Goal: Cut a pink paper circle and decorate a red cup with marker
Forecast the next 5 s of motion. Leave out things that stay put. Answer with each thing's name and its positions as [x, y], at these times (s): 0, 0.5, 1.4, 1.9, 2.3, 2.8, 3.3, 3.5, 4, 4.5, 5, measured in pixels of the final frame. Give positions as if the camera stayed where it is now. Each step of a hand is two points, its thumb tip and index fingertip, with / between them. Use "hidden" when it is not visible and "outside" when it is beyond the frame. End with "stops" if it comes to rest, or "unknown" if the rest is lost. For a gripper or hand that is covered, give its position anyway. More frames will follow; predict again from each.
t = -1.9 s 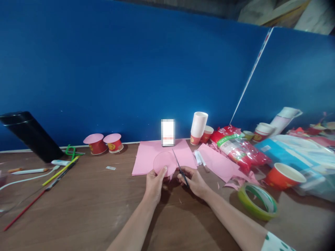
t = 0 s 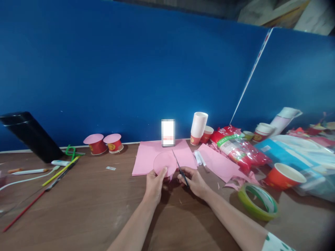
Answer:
left hand: [169, 166]/[168, 168] [169, 166]/[168, 169] [167, 166]/[165, 167] [167, 167]/[164, 167] [165, 168]/[161, 168] [163, 166]/[159, 167] [164, 168]/[158, 168] [164, 168]/[159, 167] [163, 167]/[159, 166] [164, 167]/[161, 166] [165, 167]/[163, 167]
right hand: [177, 176]/[175, 172] [176, 176]/[174, 172] [176, 174]/[182, 171] [176, 173]/[183, 175] [177, 171]/[181, 171] [178, 171]/[180, 171] [177, 173]/[180, 168] [176, 175]/[180, 162] [177, 175]/[174, 167] stops

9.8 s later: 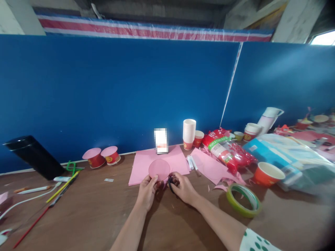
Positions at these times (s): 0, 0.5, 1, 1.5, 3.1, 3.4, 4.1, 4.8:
pink paper circle: [160, 169] [160, 170] [160, 169] [160, 170] [153, 167] [146, 166] [155, 167] [156, 167]
left hand: [159, 175]/[158, 175] [159, 175]/[158, 175] [159, 175]/[158, 174] [159, 175]/[158, 174] [155, 173]/[151, 174] [147, 171]/[145, 173] [154, 172]/[153, 174] [156, 173]/[155, 175]
right hand: [169, 183]/[167, 178] [169, 183]/[167, 178] [170, 183]/[167, 177] [169, 183]/[167, 177] [168, 181]/[170, 175] [167, 191]/[168, 182] [167, 192]/[166, 186] [167, 193]/[166, 187]

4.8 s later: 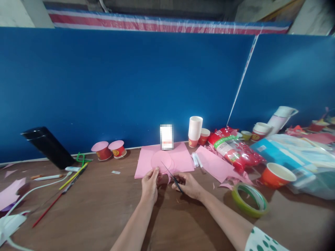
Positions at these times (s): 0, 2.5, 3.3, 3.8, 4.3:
pink paper circle: [161, 162] [162, 162] [162, 161] [161, 161] [153, 160]
black-handled scissors: [174, 177] [174, 178] [174, 178] [174, 178] [181, 167]
left hand: [161, 167]/[160, 170] [162, 168]/[159, 171] [162, 168]/[159, 170] [160, 167]/[158, 170] [153, 166]/[150, 168]
right hand: [172, 188]/[171, 182] [170, 186]/[170, 183] [170, 185]/[170, 181] [171, 185]/[170, 182] [182, 173]/[181, 167]

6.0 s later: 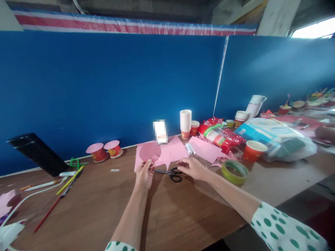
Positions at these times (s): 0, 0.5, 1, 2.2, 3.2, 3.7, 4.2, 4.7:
pink paper circle: [149, 155] [167, 159] [175, 187] [188, 160] stops
right hand: [178, 167]/[176, 166] [184, 176]/[180, 170] [190, 189]/[186, 182] [192, 160]/[188, 152] unknown

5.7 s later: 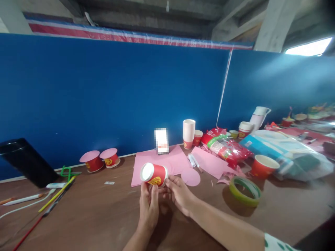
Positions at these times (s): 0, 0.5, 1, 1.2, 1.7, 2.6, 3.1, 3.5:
black-handled scissors: [172, 188] [172, 188] [172, 188] [172, 188] [170, 193] [174, 195] stops
red paper cup: [154, 174] [156, 182] [156, 182] [148, 182] [140, 182] [153, 182] [156, 182] [166, 191]
left hand: [158, 184]/[153, 177] [152, 181]/[154, 181] [156, 184]/[156, 182] [150, 180]/[147, 178] [142, 178]/[137, 178] [147, 179]/[150, 176] [152, 180]/[155, 175] [162, 187]/[157, 174]
right hand: [164, 178]/[161, 182] [159, 198]/[159, 197] [160, 195]/[161, 200] [162, 191]/[161, 196] [172, 193]/[171, 191] [184, 166]/[182, 166] [201, 165]/[197, 159] [197, 161]/[195, 156]

